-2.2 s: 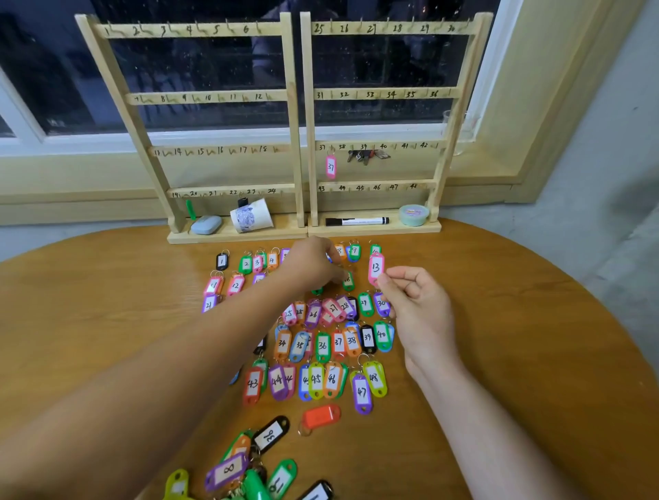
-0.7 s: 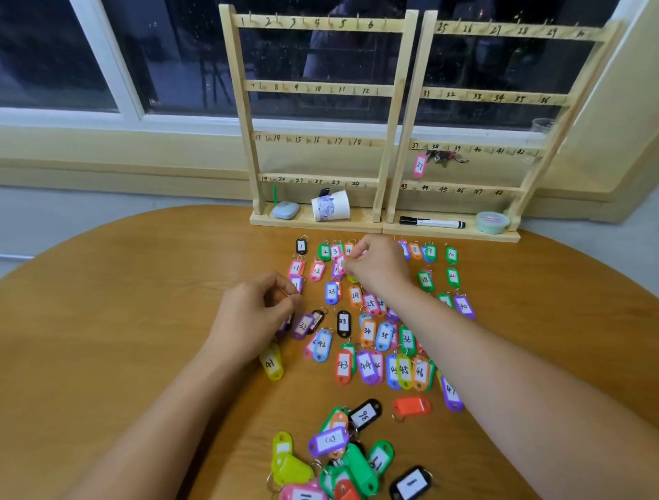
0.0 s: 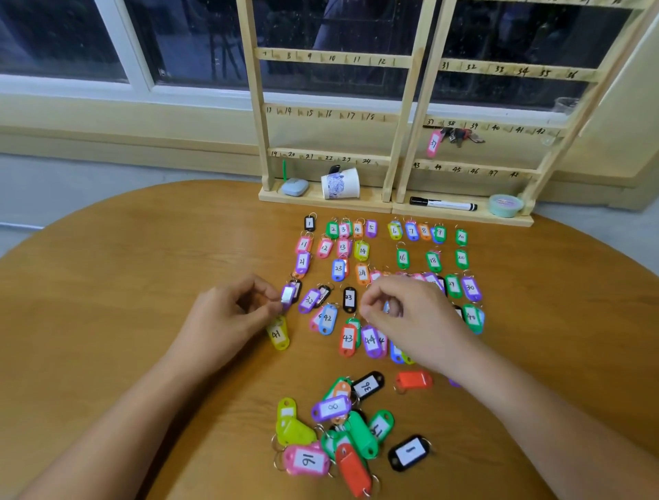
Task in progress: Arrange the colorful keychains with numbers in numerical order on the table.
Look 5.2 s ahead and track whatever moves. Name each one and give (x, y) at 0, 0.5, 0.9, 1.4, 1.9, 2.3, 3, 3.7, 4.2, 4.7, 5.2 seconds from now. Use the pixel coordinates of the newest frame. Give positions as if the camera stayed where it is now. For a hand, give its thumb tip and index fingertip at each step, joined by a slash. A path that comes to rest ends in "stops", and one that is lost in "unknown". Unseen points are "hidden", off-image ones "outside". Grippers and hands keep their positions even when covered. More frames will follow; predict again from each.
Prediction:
purple key tag 8: (332, 408) (332, 408) (337, 404) (341, 382) (367, 295) (409, 226) (428, 230) stops
black key tag 36: (367, 386) (367, 386) (369, 385) (375, 358) (438, 282) (473, 267) (475, 268) (474, 274) (441, 300) (412, 311) (416, 317)
left hand: (277, 306)/(274, 301) (302, 410)/(300, 392) (337, 416)/(330, 399) (336, 389)/(320, 384) (361, 304)/(353, 303) (405, 228)/(398, 234) (424, 234)/(413, 232) (396, 263)/(394, 270) (353, 314)/(353, 316) (349, 326)/(346, 326) (344, 348)/(341, 343)
right hand: (368, 311)/(368, 316) (367, 399)/(363, 387) (361, 395)/(363, 379) (379, 365)/(388, 355) (448, 284)/(443, 276) (488, 265)/(487, 257) (492, 264)/(494, 259) (487, 270)/(491, 266) (449, 293)/(454, 284) (421, 301)/(424, 299) (430, 311)/(430, 310)

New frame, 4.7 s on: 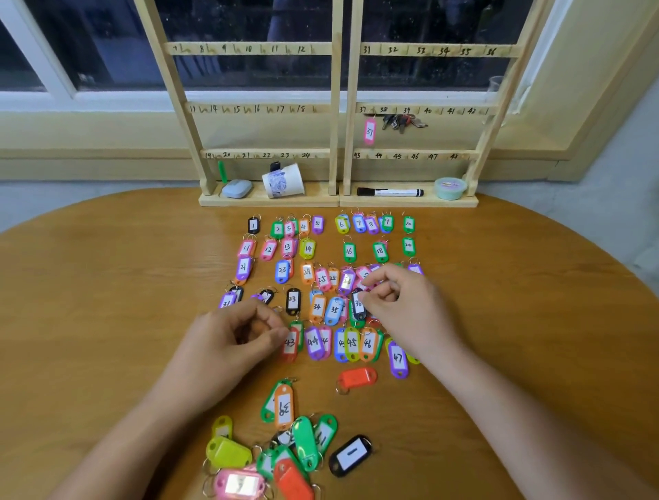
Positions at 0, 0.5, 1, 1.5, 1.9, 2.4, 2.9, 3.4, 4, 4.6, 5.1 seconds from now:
red key tag 29: (358, 377) (358, 377) (358, 377) (356, 383) (355, 378) (339, 309) (374, 282) (420, 229) (400, 274) stops
orange key tag 39: (283, 406) (283, 406) (283, 406) (283, 409) (289, 410) (295, 328) (287, 281) (284, 287) (292, 293) (341, 260) (405, 301)
left hand: (284, 330)/(281, 331) (277, 354)/(275, 350) (232, 443)/(234, 415) (266, 415)/(290, 396) (281, 416)/(292, 395) (285, 339)/(278, 331) (278, 282)/(282, 286) (282, 287)/(279, 289) (290, 297)/(282, 289) (337, 264)/(322, 261) (405, 299)/(391, 292)
right hand: (363, 294)/(365, 292) (369, 304)/(367, 303) (352, 399)/(347, 382) (356, 396)/(361, 396) (358, 382)/(353, 377) (350, 315)/(349, 298) (382, 289)/(383, 275) (423, 230)/(427, 225) (405, 273)/(408, 266) (429, 252)/(427, 253) (430, 250)/(426, 251)

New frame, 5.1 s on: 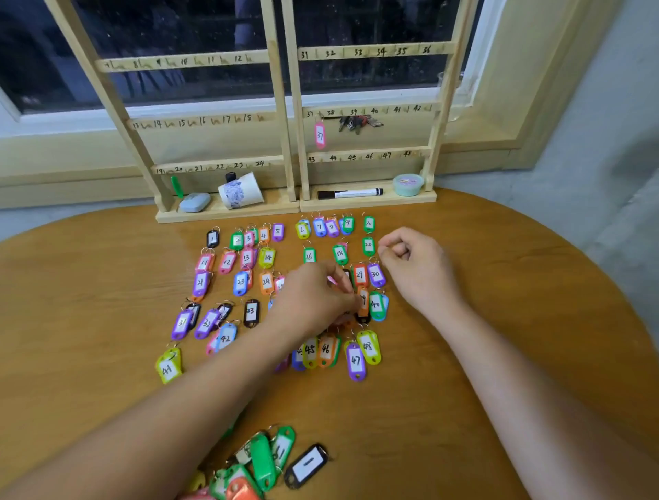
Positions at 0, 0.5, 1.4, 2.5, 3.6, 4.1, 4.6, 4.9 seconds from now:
green key tag 17: (232, 414) (232, 414) (236, 405) (275, 318) (326, 259) (324, 258) stops
black key tag 1: (306, 465) (306, 465) (304, 467) (352, 269) (362, 267) (340, 277) (213, 229) (210, 235)
left hand: (361, 300)/(346, 295) (329, 302)/(315, 298) (238, 419)/(220, 398) (262, 323)/(257, 328) (340, 244)/(331, 252) (332, 274)/(334, 268) (213, 223)/(206, 228) (213, 233)/(200, 238)
right hand: (384, 249)/(381, 250) (371, 254)/(366, 254) (302, 483)/(304, 452) (355, 276)/(359, 266) (369, 267)/(367, 259) (356, 277)/(354, 269) (359, 277)/(355, 275) (360, 278)/(356, 276)

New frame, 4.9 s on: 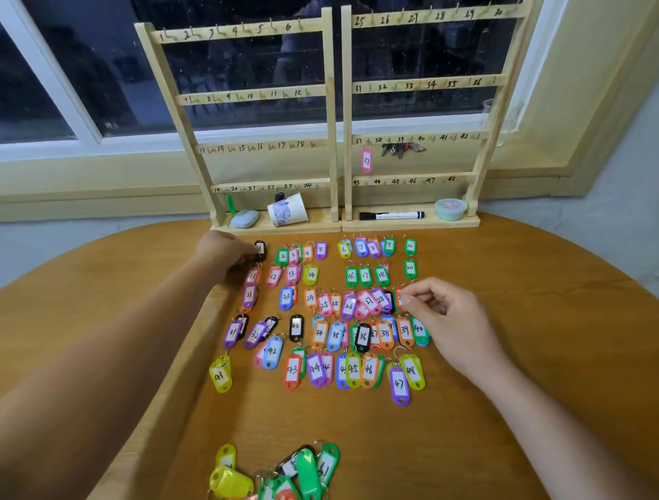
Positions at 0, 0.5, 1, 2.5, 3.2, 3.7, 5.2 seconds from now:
green key tag 33: (308, 473) (308, 473) (308, 473) (351, 341) (355, 339) (351, 332) (304, 325)
yellow key tag 15: (232, 482) (232, 482) (232, 482) (265, 375) (263, 297) (260, 308) (309, 271)
left hand: (261, 249)/(249, 253) (245, 269)/(240, 269) (218, 401)/(217, 387) (271, 377)/(254, 371) (266, 307)/(254, 312) (262, 302)/(252, 324) (309, 266)/(292, 269)
right hand: (404, 301)/(401, 299) (372, 337)/(366, 335) (312, 458)/(295, 449) (350, 349)/(348, 323) (365, 337)/(371, 333) (354, 339)/(356, 332) (359, 310)/(353, 307)

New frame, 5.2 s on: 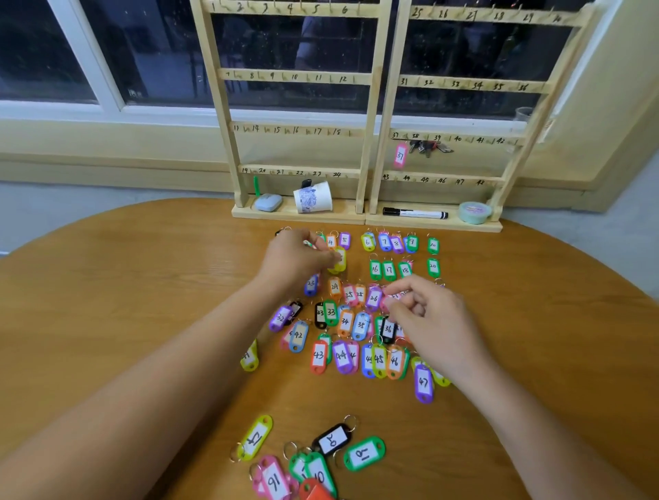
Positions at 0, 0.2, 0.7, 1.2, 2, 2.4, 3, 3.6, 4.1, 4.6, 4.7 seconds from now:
yellow key tag 15: (339, 260) (354, 255) (360, 269) (360, 269) (360, 269) (360, 269) (360, 269) hidden hidden hidden hidden
yellow key tag 15: (254, 437) (254, 437) (254, 437) (254, 437) (269, 437) (284, 431) (291, 358) (359, 260) (359, 266) stops
black key tag 20: (333, 439) (333, 439) (333, 439) (333, 439) (331, 439) (334, 384) (351, 340) (389, 308) (454, 264) (440, 264) (437, 265)
left hand: (338, 255)/(321, 256) (353, 252)/(339, 249) (336, 268)/(326, 263) (282, 369)/(268, 358) (251, 450)/(248, 429) (264, 429)/(261, 416) (290, 344)/(279, 341) (365, 241)/(351, 243) (365, 252)/(350, 248) (359, 272)/(343, 270) (355, 281)/(340, 283)
right hand: (390, 302)/(385, 299) (397, 302)/(395, 300) (377, 339)/(377, 341) (350, 423)/(346, 406) (340, 435)/(346, 422) (344, 391)/(353, 384) (370, 335)/(355, 324) (398, 300)/(397, 296) (468, 258)/(469, 251) (446, 248)/(444, 244) (441, 247)/(439, 244)

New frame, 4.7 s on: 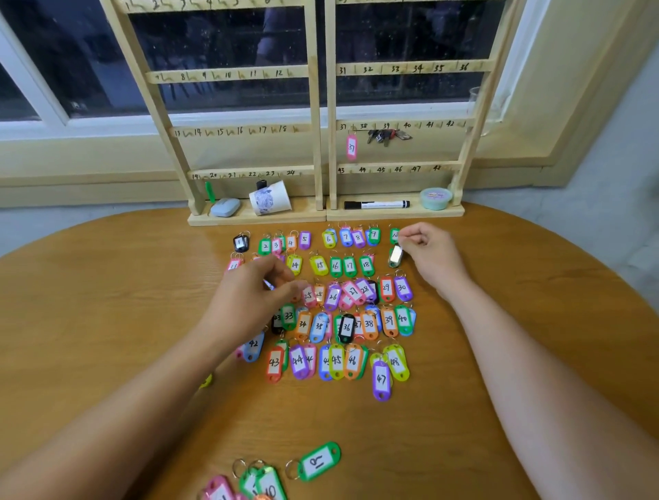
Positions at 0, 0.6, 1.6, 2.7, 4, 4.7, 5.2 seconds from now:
green key tag 19: (319, 461) (319, 461) (321, 462) (383, 252) (379, 262) stops
pink key tag 16: (219, 490) (219, 490) outside (280, 271) (334, 259) (338, 261) (340, 268)
left hand: (306, 282)/(292, 285) (231, 396)/(230, 381) outside/(219, 482) (282, 289)/(265, 287) (319, 258)/(327, 261) (333, 266)/(340, 268) (289, 288)/(295, 287)
right hand: (401, 237)/(399, 234) (383, 264)/(376, 258) (323, 477)/(320, 465) (386, 250)/(384, 251) (405, 251)/(398, 255) (405, 253)/(398, 257) (386, 257)/(380, 258)

